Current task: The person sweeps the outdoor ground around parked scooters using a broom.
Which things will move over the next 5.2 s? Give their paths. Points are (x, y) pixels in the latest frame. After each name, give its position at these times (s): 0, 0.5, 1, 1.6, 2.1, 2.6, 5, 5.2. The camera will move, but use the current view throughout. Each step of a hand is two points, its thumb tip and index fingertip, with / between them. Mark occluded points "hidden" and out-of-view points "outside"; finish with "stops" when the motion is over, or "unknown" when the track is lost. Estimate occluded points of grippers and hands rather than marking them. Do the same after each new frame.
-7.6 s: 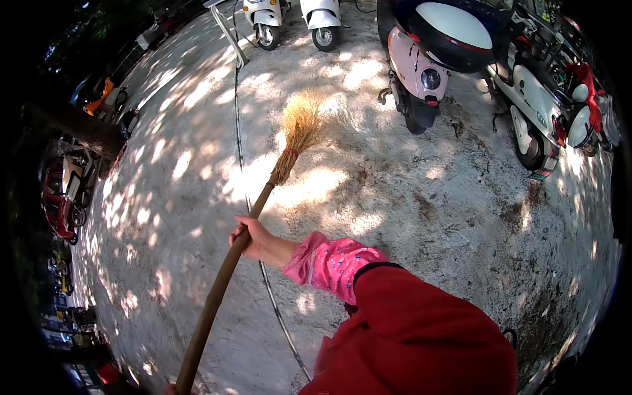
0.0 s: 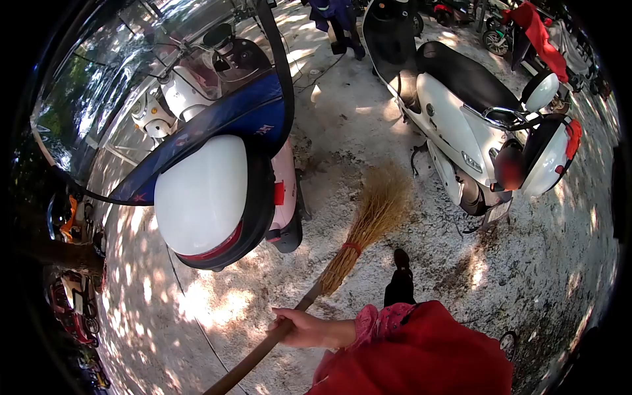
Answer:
straw broom with bamboo handle: hidden hidden (336, 62) (335, 59) (354, 90) (347, 43) hidden (299, 172)

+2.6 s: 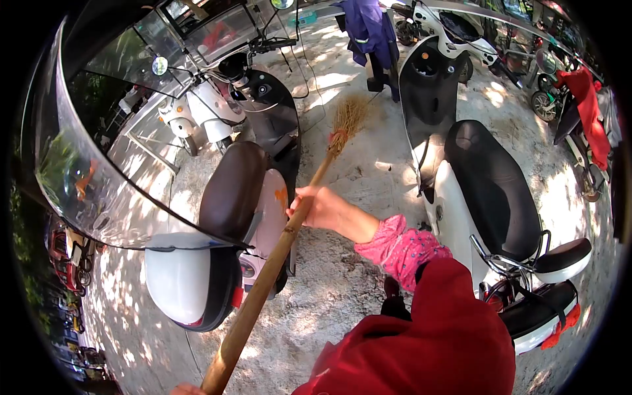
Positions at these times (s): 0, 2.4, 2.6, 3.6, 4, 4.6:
straw broom with bamboo handle: (290, 232) hidden (216, 354) (234, 377) (241, 384) outside

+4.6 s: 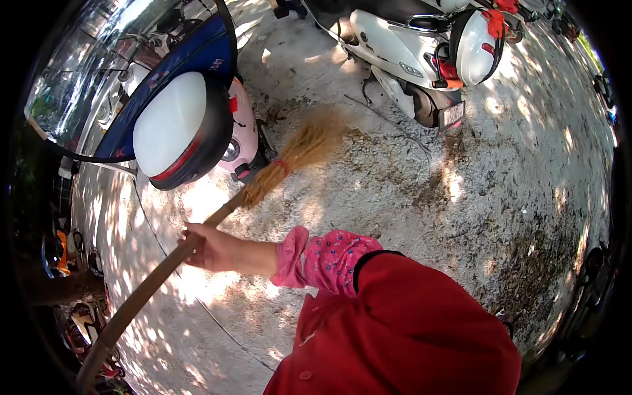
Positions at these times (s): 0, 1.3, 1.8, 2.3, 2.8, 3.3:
straw broom with bamboo handle: (212, 222) (331, 287) (324, 331) (345, 348) (326, 367) (296, 317)
right hand: (191, 225)/(189, 234) (363, 228)/(362, 234) (373, 283)/(373, 295) (376, 316)/(375, 325) (435, 298)/(435, 309) (415, 271)/(417, 280)

